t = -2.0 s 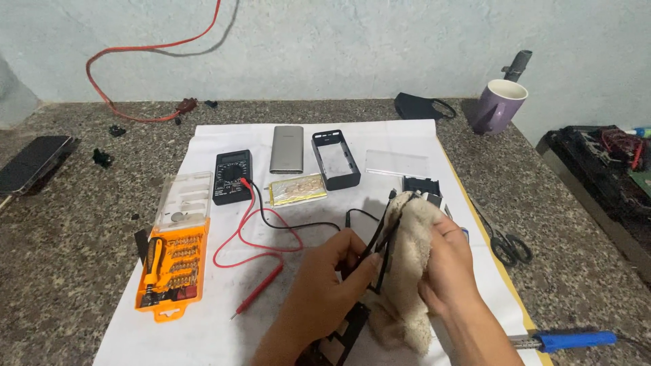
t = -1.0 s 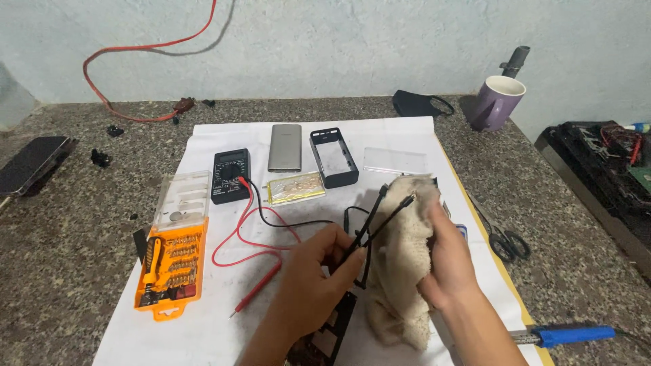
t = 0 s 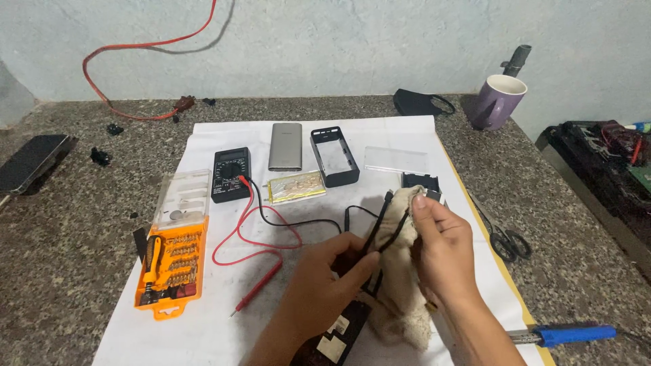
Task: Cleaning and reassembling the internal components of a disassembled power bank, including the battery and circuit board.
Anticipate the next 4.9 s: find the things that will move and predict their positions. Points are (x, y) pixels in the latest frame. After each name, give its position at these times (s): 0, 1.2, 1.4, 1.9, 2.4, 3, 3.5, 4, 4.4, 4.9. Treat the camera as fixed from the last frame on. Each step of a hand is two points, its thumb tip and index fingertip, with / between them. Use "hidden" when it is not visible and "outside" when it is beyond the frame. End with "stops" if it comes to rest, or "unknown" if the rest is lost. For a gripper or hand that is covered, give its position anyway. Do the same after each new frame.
beige cleaning cloth: (402, 270) (387, 287) (389, 280) (402, 262) (386, 286) (380, 293) (378, 285) (388, 273) (401, 273) (406, 260)
power bank circuit board with attached black cables: (345, 317) (338, 306) (343, 313) (337, 303) (338, 294) (340, 296) (340, 296) (341, 313) (342, 314) (346, 320)
left hand: (378, 257)/(366, 271) (361, 244)/(357, 254) (372, 252)/(367, 263) (351, 237)/(356, 235) (343, 244)/(345, 211) (352, 246)/(337, 218) (352, 248)/(332, 220) (360, 269)/(346, 245) (354, 275)/(363, 243) (365, 239)/(365, 240)
right hand: (416, 199)/(399, 204) (378, 224)/(378, 210) (394, 211)/(399, 200) (430, 196)/(431, 186) (369, 230)/(362, 210) (356, 233)/(363, 226) (359, 231)/(368, 221) (384, 216)/(394, 204) (402, 207)/(411, 195) (433, 195)/(430, 188)

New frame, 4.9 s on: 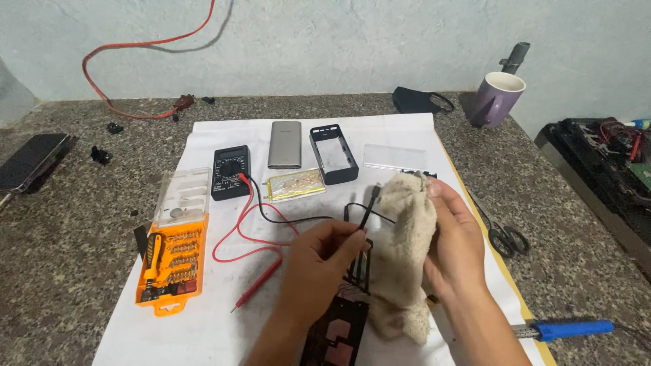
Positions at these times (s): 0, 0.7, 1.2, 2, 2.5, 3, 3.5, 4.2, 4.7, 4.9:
beige cleaning cloth: (404, 256) (391, 251) (388, 254) (401, 254) (394, 261) (393, 265) (380, 264) (376, 258) (372, 262) (367, 262)
power bank circuit board with attached black cables: (344, 315) (341, 316) (354, 325) (345, 320) (346, 326) (340, 329) (344, 332) (350, 321) stops
left hand: (363, 236)/(363, 236) (354, 232)/(357, 217) (373, 241)/(382, 240) (364, 237)/(367, 228) (374, 241)/(376, 238) (366, 234)/(369, 234) (360, 248)/(368, 240) (348, 223)/(359, 193) (330, 241)/(351, 203) (321, 252)/(343, 203)
right hand: (430, 192)/(427, 185) (406, 221)/(410, 186) (383, 215)/(379, 222) (415, 207)/(405, 198) (393, 215)/(388, 220) (384, 225)/(387, 201) (370, 226)/(365, 239) (375, 224)/(367, 229) (365, 228)/(358, 228) (352, 245)/(342, 240)

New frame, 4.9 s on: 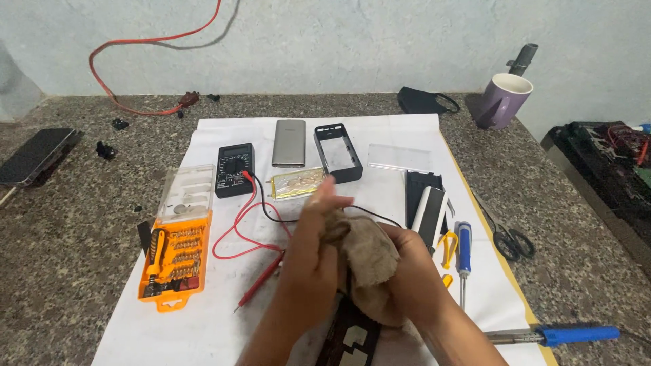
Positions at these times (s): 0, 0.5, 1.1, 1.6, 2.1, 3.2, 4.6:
beige cleaning cloth: (370, 262) (385, 255) (394, 256) (389, 253) (388, 260) (389, 261) (369, 269)
left hand: (324, 252)/(348, 203) (374, 260)/(368, 254) (357, 241)/(360, 251) (358, 240)/(363, 245) (371, 249)/(378, 252) (359, 239)/(363, 244) (339, 228)/(333, 226)
right hand: (355, 245)/(346, 240) (380, 219)/(363, 212) (412, 221)/(409, 206) (392, 218)/(390, 203) (385, 232)/(376, 218) (393, 228)/(385, 202) (353, 250)/(346, 239)

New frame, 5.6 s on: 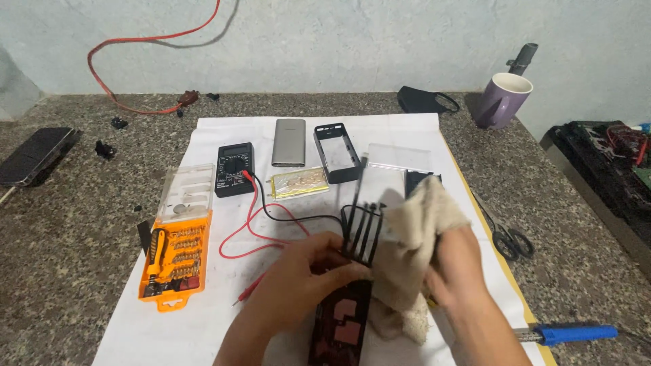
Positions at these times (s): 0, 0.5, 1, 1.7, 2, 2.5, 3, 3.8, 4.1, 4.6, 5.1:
beige cleaning cloth: (409, 254) (397, 258) (379, 267) (397, 265) (404, 264) (406, 258) (425, 254) (397, 269) (407, 263) (406, 266) (400, 271)
power bank circuit board with attached black cables: (345, 298) (338, 277) (345, 290) (354, 304) (348, 302) (343, 311) (336, 299) (347, 306) (344, 313) (344, 320) (338, 329)
left hand: (364, 272)/(355, 263) (344, 245)/(350, 231) (355, 239)/(365, 247) (368, 257)/(362, 273) (362, 258)/(347, 271) (378, 258)/(370, 275) (359, 239)/(367, 235) (376, 238)/(377, 235) (370, 236)/(372, 231) (376, 251)/(380, 236) (371, 235)/(375, 240)
right hand: (407, 200)/(398, 203) (399, 198)/(379, 205) (361, 239)/(355, 240) (397, 215)/(383, 207) (410, 203)/(396, 206) (420, 197)/(397, 193) (465, 189)/(441, 182) (388, 231)/(380, 222) (410, 207)/(408, 198) (401, 213)/(391, 205) (392, 232)/(383, 227)

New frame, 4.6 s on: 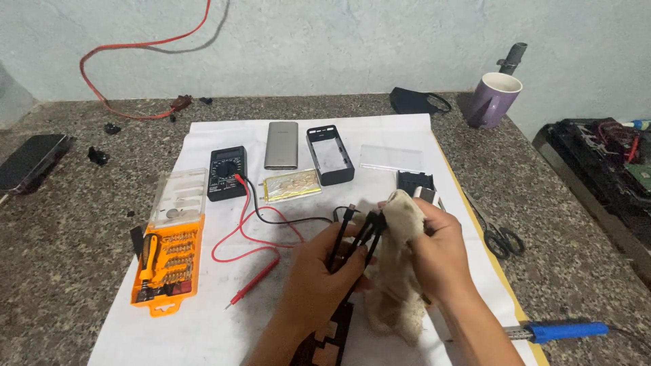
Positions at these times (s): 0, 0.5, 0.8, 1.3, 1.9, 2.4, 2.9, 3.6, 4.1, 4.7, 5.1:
beige cleaning cloth: (397, 266) (390, 271) (392, 273) (389, 275) (389, 278) (390, 279) (387, 280) (388, 286) (381, 297) stops
power bank circuit board with attached black cables: (334, 321) (327, 330) (323, 334) (317, 329) (314, 332) (312, 327) (312, 327) (306, 321) (314, 320) (315, 318) (314, 328)
left hand: (365, 251)/(369, 237) (360, 236)/(364, 240) (365, 244)/(364, 249) (359, 243)/(359, 254) (364, 249)/(363, 257) (350, 237)/(352, 246) (362, 254)/(361, 251) (311, 217)/(319, 213) (328, 226)/(333, 219) (330, 226)/(332, 222) (351, 252)/(340, 263)
right hand: (390, 214)/(381, 205) (382, 233)/(373, 227) (382, 233)/(385, 246) (378, 239)/(366, 242) (388, 251)/(374, 246) (376, 250)/(366, 235) (378, 246)/(366, 241) (396, 244)/(386, 205) (409, 207)/(401, 203) (384, 226)/(381, 212) (348, 246)/(353, 213)

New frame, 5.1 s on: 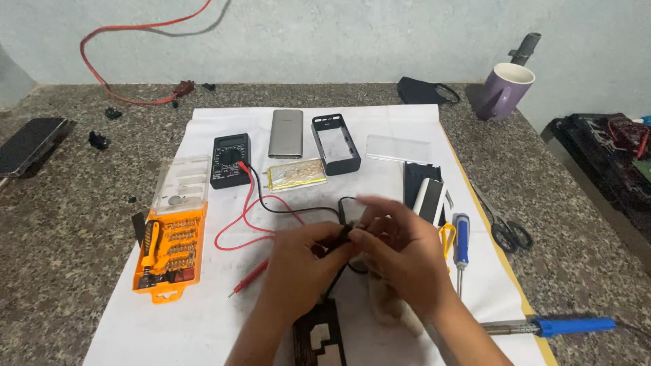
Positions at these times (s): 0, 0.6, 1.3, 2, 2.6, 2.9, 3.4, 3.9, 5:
power bank circuit board with attached black cables: (319, 318) (318, 317) (328, 319) (299, 295) (349, 220) (346, 216) (347, 220) (353, 222) (348, 219)
left hand: (358, 242)/(347, 254) (350, 226)/(349, 241) (344, 240)/(344, 215) (294, 348)/(273, 295) (367, 247)/(351, 190) (365, 241)/(346, 186) (366, 245)/(354, 188) (376, 247)/(363, 187) (360, 240)/(346, 185)
right hand: (355, 236)/(361, 203) (372, 217)/(361, 215) (358, 231)/(359, 225) (368, 221)/(374, 220) (382, 208)/(378, 193) (388, 207)/(381, 199) (382, 217)/(370, 182) (396, 207)/(388, 177) (388, 211)/(385, 197)

